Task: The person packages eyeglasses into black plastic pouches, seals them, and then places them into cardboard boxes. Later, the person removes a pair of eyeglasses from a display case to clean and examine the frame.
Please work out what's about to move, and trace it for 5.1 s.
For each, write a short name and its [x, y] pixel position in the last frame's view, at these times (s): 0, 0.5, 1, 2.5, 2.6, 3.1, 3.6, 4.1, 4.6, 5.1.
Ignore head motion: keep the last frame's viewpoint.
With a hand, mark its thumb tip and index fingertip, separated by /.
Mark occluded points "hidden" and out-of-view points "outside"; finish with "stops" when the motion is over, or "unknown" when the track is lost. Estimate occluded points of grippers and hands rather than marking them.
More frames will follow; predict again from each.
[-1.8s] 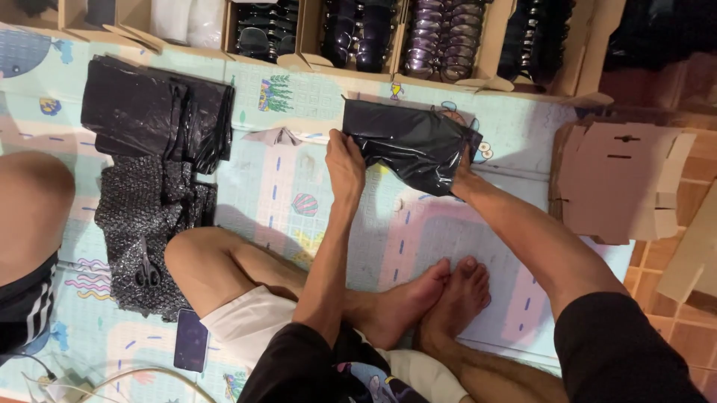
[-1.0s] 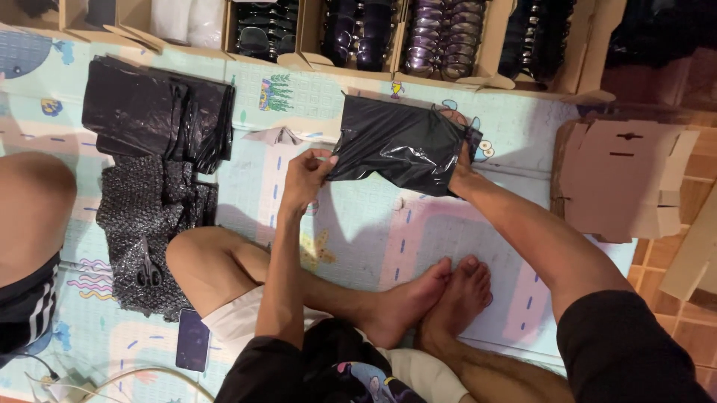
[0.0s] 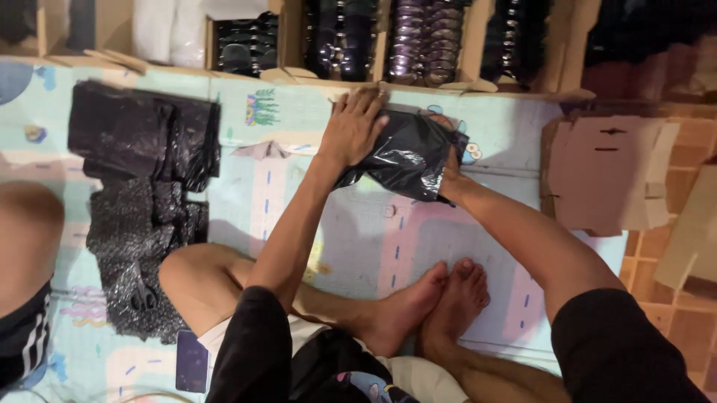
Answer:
black plastic pouch: [399, 151] [388, 146] [395, 146] [392, 151] [392, 152] [391, 158] [391, 155] [387, 167] [386, 161] [390, 155]
left hand: [391, 122]/[386, 101] [442, 153]/[457, 125] [378, 113]/[375, 99] [385, 152]/[369, 108] [386, 152]/[370, 108] [384, 154]/[370, 110] [384, 158]/[368, 113] [372, 147]/[365, 111] [379, 154]/[366, 112] [384, 155]/[367, 113]
right hand: [455, 191]/[472, 168] [455, 225]/[467, 204] [459, 235]/[469, 219] [442, 122]/[434, 126] [428, 124]/[426, 130] [427, 144]/[438, 141] [450, 135]/[454, 138] [358, 126]/[351, 99] [358, 137]/[362, 96] [373, 150]/[378, 110]

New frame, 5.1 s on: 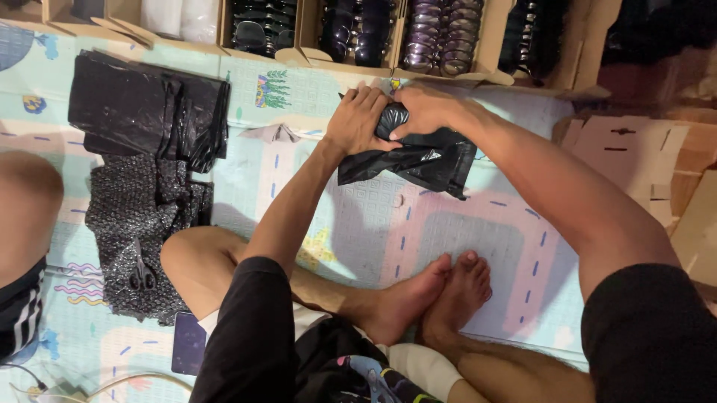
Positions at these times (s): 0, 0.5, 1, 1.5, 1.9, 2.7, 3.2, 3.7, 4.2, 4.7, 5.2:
black plastic pouch: [407, 148] [402, 148] [402, 156] [356, 152] [371, 146] outside [393, 238] [391, 213] [392, 213] [390, 211] [399, 202]
left hand: [402, 148]/[387, 104] [340, 148]/[313, 142] [333, 184]/[326, 181] [374, 208]/[362, 219] [356, 233]/[366, 228] outside [325, 222]/[327, 212] [349, 203]/[325, 167] [354, 193]/[372, 166] [372, 206]/[376, 164] [367, 226]/[375, 168]
right hand: [389, 142]/[396, 103] [387, 137]/[396, 108] [389, 146]/[401, 123] [366, 147]/[397, 127] [377, 138]/[403, 123] [434, 358]/[459, 280] [392, 233]/[410, 206] [384, 201]/[394, 183] [385, 197]/[384, 168] [387, 208]/[384, 166] [461, 202]/[462, 188]

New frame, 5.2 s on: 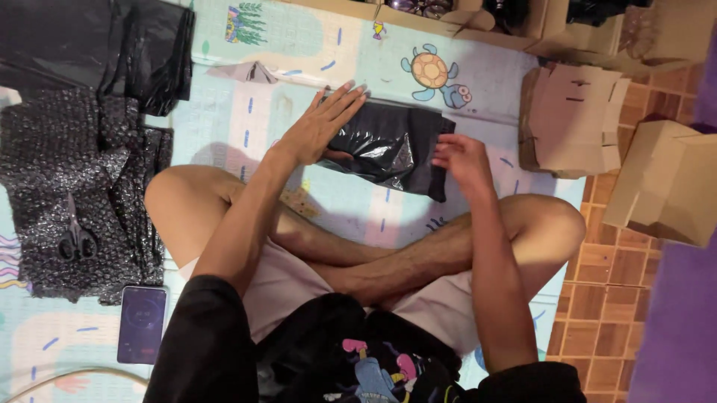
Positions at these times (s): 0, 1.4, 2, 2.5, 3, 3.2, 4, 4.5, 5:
black plastic pouch: [384, 143] [378, 146] [374, 143] [368, 144] [368, 146] [370, 145] [376, 147] [381, 151] [384, 149]
left hand: [356, 163]/[365, 98] [353, 172]/[367, 103] [341, 190]/[365, 137] [325, 133]/[305, 110] [332, 120]/[317, 96] [340, 110]/[318, 100] [383, 112]/[379, 84] [394, 129]/[390, 90] [393, 131]/[389, 89]
right hand: [443, 146]/[442, 133] [408, 151]/[409, 142] [406, 155]/[404, 149] [408, 152]/[403, 141] [408, 151]/[400, 143] [410, 154]/[403, 145] [413, 157]/[414, 155] [418, 143]/[418, 148] [414, 121]/[416, 131]

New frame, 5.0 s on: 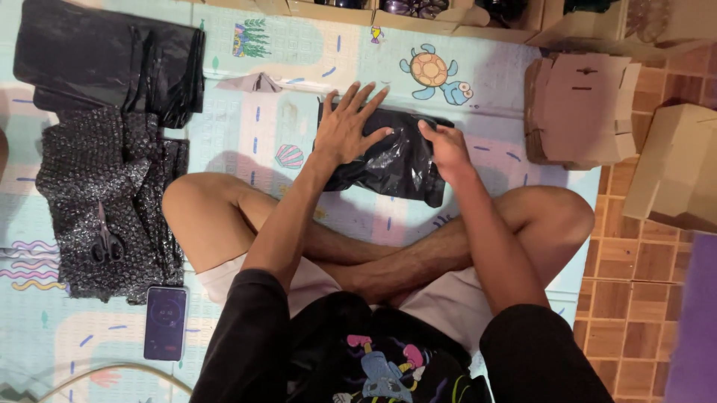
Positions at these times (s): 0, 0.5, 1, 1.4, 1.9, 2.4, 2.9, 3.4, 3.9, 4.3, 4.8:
left hand: [391, 132]/[386, 93] [394, 156]/[387, 93] [384, 123]/[385, 97] [383, 125]/[381, 96] [380, 127]/[378, 97] [379, 129]/[376, 99] [384, 128]/[381, 99] [383, 131]/[378, 101] [385, 132]/[380, 101] [385, 132]/[380, 101] [390, 145]/[380, 101]
right hand: [414, 122]/[416, 132] [459, 116]/[456, 119] [376, 171]/[379, 166] [336, 243]/[335, 233] [426, 216]/[427, 216] [419, 212]/[417, 196] [306, 222]/[300, 213] [410, 204]/[408, 199] [420, 200]/[415, 198] [427, 201]/[422, 199] [364, 213]/[366, 176]

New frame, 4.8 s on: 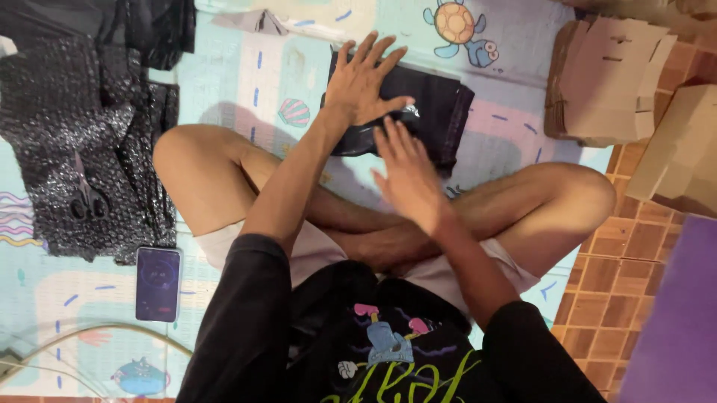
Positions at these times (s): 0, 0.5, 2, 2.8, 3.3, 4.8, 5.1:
black plastic pouch: [399, 111] [396, 110] [384, 114] [385, 114] [385, 123] [393, 113] [393, 113]
left hand: [413, 100]/[404, 48] [412, 106]/[405, 42] [336, 108]/[353, 50] [332, 107]/[351, 48] [330, 112]/[339, 67] [347, 98]/[342, 70] [346, 100]/[345, 68]
right hand: [376, 175]/[381, 134] [422, 128]/[418, 124] [398, 108]/[395, 68] [399, 123]/[402, 78] [397, 125]/[405, 89] [400, 111]/[406, 80] [402, 108]/[407, 81]

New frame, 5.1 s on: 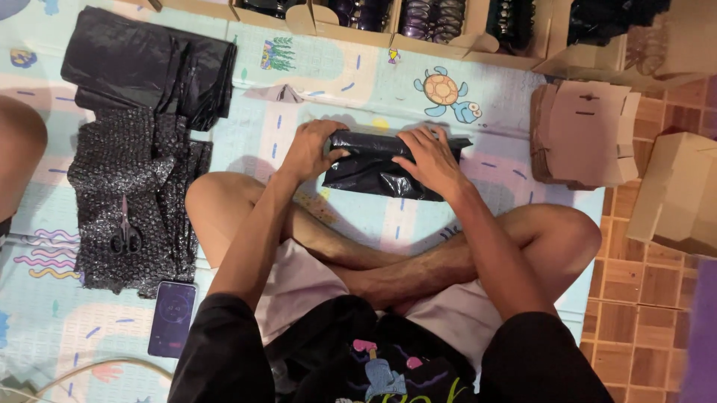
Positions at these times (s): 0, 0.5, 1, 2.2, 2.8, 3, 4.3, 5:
left hand: [347, 154]/[346, 128] [347, 134]/[363, 124] [347, 137]/[356, 124] [337, 181]/[351, 158] [339, 167]/[355, 144] [340, 161]/[356, 137] [345, 170]/[355, 131] [344, 178]/[354, 148]
right hand: [395, 159]/[398, 137] [396, 160]/[399, 138] [407, 149]/[403, 139] [406, 186]/[403, 169] [404, 181]/[400, 144] [406, 173]/[399, 134] [401, 178]/[402, 140] [398, 181]/[393, 153]

